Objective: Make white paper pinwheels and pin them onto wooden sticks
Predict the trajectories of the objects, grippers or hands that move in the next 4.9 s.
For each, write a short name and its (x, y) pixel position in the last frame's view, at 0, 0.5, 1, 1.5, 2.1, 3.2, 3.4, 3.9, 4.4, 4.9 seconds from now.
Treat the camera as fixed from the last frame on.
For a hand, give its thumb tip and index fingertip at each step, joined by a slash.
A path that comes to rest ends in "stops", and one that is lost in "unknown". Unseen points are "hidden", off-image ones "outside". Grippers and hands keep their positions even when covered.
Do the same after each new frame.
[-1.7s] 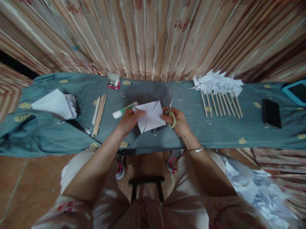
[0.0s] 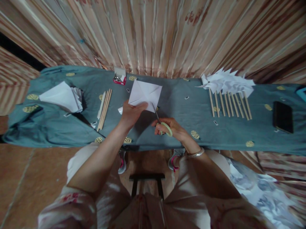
white paper square with diagonal slits: (145, 96) (146, 97) (146, 97) (145, 97) (148, 98) (148, 99) (148, 99) (148, 99) (151, 103) (157, 119)
green-handled scissors: (160, 122) (160, 122) (160, 121) (160, 121) (160, 121) (160, 121) (160, 121) (159, 122) (179, 117) (186, 115)
left hand: (150, 104)/(146, 101) (151, 105)/(147, 102) (150, 105)/(146, 102) (150, 105)/(146, 102) (152, 107)/(148, 105) (152, 108)/(148, 105) (152, 107)/(147, 105) (152, 107)/(147, 105) (154, 111)/(151, 108) (155, 125)/(153, 114)
right hand: (154, 127)/(154, 128) (154, 126)/(153, 128) (154, 127)/(154, 129) (154, 128)/(154, 129) (154, 128)/(155, 128) (153, 129)/(155, 128) (153, 129)/(154, 128) (152, 130)/(154, 129) (174, 123)/(180, 115) (186, 120)/(191, 111)

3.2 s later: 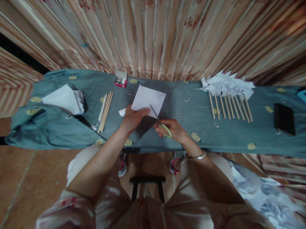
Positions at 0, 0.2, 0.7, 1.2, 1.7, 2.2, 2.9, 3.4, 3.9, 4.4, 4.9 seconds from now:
white paper square with diagonal slits: (149, 101) (149, 101) (149, 101) (151, 105) (158, 121) (157, 122) (154, 120) (154, 120) (154, 120) (154, 120) (156, 122)
green-handled scissors: (161, 123) (161, 123) (160, 124) (179, 119) (186, 117) (187, 117) (190, 118) stops
left hand: (153, 110)/(148, 107) (152, 110)/(148, 107) (152, 110)/(148, 108) (155, 114)/(152, 110) (155, 127)/(154, 116) (159, 137)/(162, 129) (161, 142)/(164, 130) (161, 142)/(164, 130) (161, 142)/(164, 131) (130, 117)/(129, 105) (144, 124)/(149, 118)
right hand: (154, 131)/(155, 130) (153, 131)/(155, 130) (152, 132)/(155, 131) (175, 125)/(180, 117) (187, 122)/(191, 113) (179, 116)/(175, 113) (159, 118)/(154, 119) (158, 114)/(152, 114) (158, 111)/(152, 108) (170, 108)/(165, 103) (164, 124)/(156, 123)

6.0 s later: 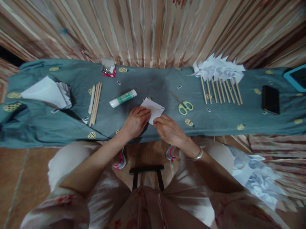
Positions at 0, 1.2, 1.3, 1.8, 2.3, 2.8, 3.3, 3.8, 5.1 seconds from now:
white and green glue stick: (124, 98) (142, 99) (148, 100) (161, 92) (166, 92) (160, 99) (159, 98) (157, 99) (159, 101)
white glue stick cap: (114, 103) (129, 105) (135, 107) (127, 103) stops
left hand: (148, 119)/(153, 115) (138, 106)/(136, 104) (144, 107)/(142, 105) (131, 106)/(132, 98) (148, 121)/(151, 112) (153, 128)/(155, 117) stops
right hand: (157, 126)/(153, 130) (145, 104)/(144, 103) (144, 102)/(143, 102) (162, 82)/(160, 93) (157, 97)/(161, 98) (151, 108)/(157, 104) (149, 106)/(155, 103) (148, 107)/(153, 103) (151, 111)/(154, 106)

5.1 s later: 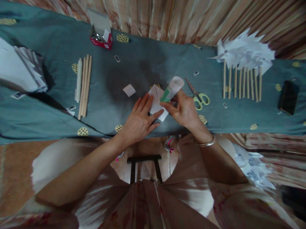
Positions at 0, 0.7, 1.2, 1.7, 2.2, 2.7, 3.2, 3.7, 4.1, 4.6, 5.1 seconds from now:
white and green glue stick: (172, 90) (171, 86) (169, 90) (172, 86) (166, 87) (185, 84) (190, 80) (172, 82) (165, 84) (160, 85) (136, 81)
white glue stick cap: (129, 90) (129, 90) (129, 90) (129, 90) (129, 90) (129, 90) (130, 90) (142, 92) (142, 92) (142, 91) (120, 91)
left hand: (159, 124)/(163, 111) (159, 124)/(163, 112) (159, 124)/(164, 111) (159, 124)/(164, 111) (159, 124)/(164, 111) (159, 124)/(164, 111) (135, 94)/(132, 79) (145, 98)/(145, 85) (146, 98)/(146, 85) (146, 98)/(146, 85) (132, 92)/(130, 84)
right hand: (161, 103)/(165, 96) (160, 99)/(163, 91) (157, 103)/(162, 95) (162, 98)/(165, 93) (156, 99)/(160, 92) (169, 94)/(174, 92) (187, 78)/(183, 82) (169, 82)/(169, 84) (165, 84)/(165, 85) (157, 85)/(156, 87) (160, 92)/(160, 86)

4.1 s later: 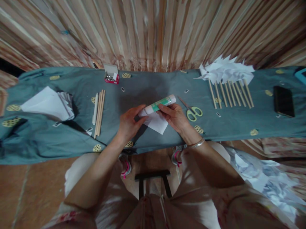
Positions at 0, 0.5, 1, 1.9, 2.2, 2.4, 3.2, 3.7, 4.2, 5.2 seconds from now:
white and green glue stick: (160, 105) (156, 106) (138, 105) (124, 106) stops
white glue stick cap: (142, 112) (142, 112) (126, 113) (115, 114) stops
left hand: (147, 116)/(146, 106) (146, 116)/(145, 107) (135, 113)/(134, 107) (157, 131)/(159, 128) (158, 134)/(159, 133) stops
right hand: (158, 106)/(160, 105) (152, 107)/(153, 108) (156, 112)/(157, 106) (168, 125)/(162, 124) (165, 132)/(162, 130) (162, 134)/(161, 135) (161, 131)/(163, 132) (163, 128)/(160, 128) (163, 127)/(160, 125) (165, 124)/(162, 125)

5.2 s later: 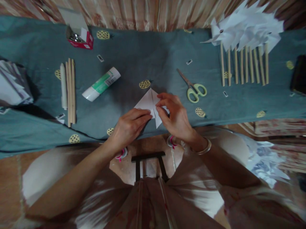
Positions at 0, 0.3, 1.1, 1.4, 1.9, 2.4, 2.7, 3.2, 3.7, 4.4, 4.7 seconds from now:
left hand: (149, 121)/(154, 118) (149, 121)/(154, 117) (149, 121)/(154, 118) (149, 121)/(152, 118) (140, 113)/(144, 112) (138, 115)/(143, 109) (149, 126)/(150, 116) (146, 123)/(148, 121) (147, 126)/(152, 122) stops
right hand: (158, 108)/(155, 109) (161, 106)/(158, 106) (155, 117)/(146, 114) (155, 117)/(145, 114) (164, 111)/(158, 101) (161, 113)/(155, 107) (161, 113)/(154, 110) (166, 117)/(156, 113) (156, 117)/(155, 120) stops

